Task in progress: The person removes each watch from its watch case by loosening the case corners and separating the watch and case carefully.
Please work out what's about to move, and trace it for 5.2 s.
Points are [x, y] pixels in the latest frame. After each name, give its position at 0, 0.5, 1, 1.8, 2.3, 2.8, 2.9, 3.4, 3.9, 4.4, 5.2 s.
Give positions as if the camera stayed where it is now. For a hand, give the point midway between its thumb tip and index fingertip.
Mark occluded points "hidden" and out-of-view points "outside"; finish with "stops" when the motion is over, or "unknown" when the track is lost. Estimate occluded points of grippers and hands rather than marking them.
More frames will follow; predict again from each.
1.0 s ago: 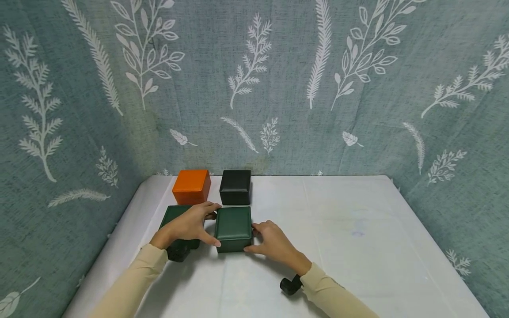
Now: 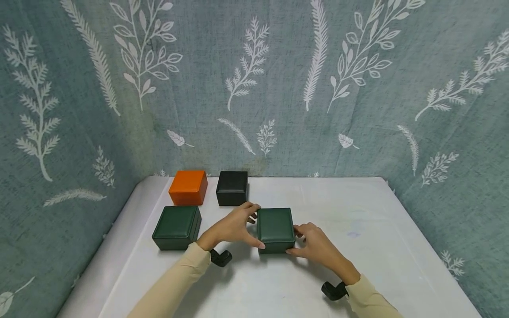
green watch box: [275, 230] [295, 235] [303, 238] stops
left hand: [257, 225] [276, 229] [284, 233] [280, 235] [281, 238] stops
right hand: [281, 241] [301, 246] [309, 248] [316, 239] [313, 236] [309, 235] [309, 235] [308, 235] [307, 231] [308, 227] [308, 221]

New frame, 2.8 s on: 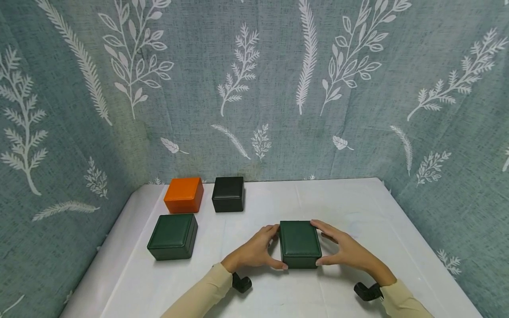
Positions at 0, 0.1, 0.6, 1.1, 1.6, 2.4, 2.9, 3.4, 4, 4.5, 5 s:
right hand: [306, 239] [306, 239] [304, 239] [303, 234] [304, 230] [304, 225] [304, 221] [306, 215] [306, 212] [306, 212] [311, 220]

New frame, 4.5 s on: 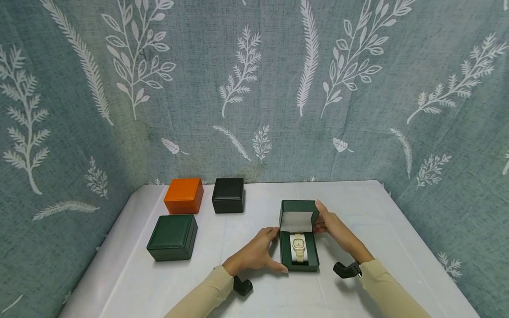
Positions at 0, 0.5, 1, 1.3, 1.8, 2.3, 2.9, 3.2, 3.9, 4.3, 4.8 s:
right hand: [307, 213] [311, 222] [307, 239] [306, 243] stops

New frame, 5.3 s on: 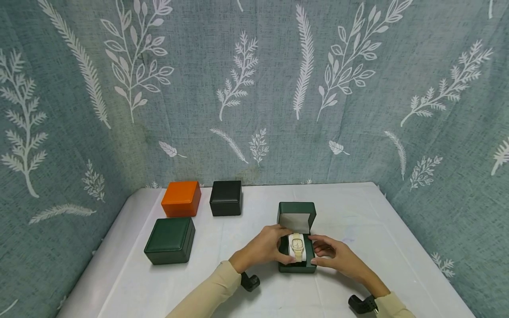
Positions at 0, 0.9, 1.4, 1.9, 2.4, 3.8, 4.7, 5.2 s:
gold wristwatch: [297, 246] [300, 245] [301, 246] [302, 245] [304, 246] [319, 242] [332, 242] [342, 243]
right hand: [303, 247] [299, 243] [293, 244] [292, 243] [290, 244] [306, 240] [320, 241] [329, 243]

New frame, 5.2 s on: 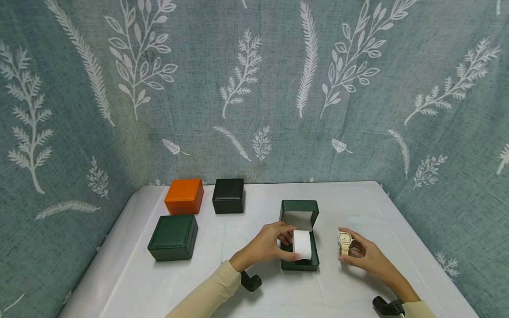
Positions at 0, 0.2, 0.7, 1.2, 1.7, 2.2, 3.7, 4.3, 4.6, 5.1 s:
right hand: [331, 241] [335, 241] [342, 240] [342, 241] [342, 240] [343, 237] [318, 239] [310, 243] [307, 243] [306, 247]

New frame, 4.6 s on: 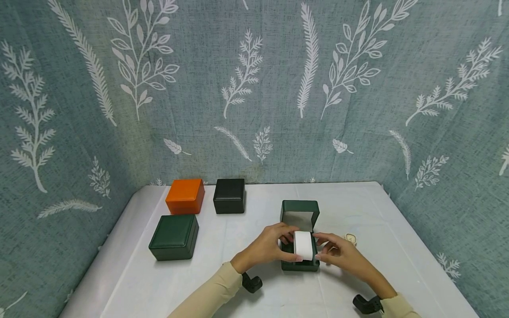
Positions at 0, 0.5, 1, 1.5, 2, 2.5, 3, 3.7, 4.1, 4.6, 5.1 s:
green watch box: [300, 236] [300, 235] [300, 235] [299, 235] [300, 235] [300, 235] [299, 235] [300, 236] [300, 232] [308, 216] [324, 201]
white watch cushion: [303, 246] [303, 245] [300, 246] [300, 249] [300, 249] [300, 249] [299, 249] [299, 249] [300, 245] [308, 229] [325, 214]
left hand: [293, 243] [293, 244] [291, 245] [292, 246] [292, 247] [291, 246] [285, 245] [277, 245] [280, 243] [287, 226] [306, 214]
right hand: [307, 244] [307, 247] [306, 247] [306, 247] [307, 247] [306, 247] [308, 247] [308, 253] [306, 248] [313, 232] [328, 217]

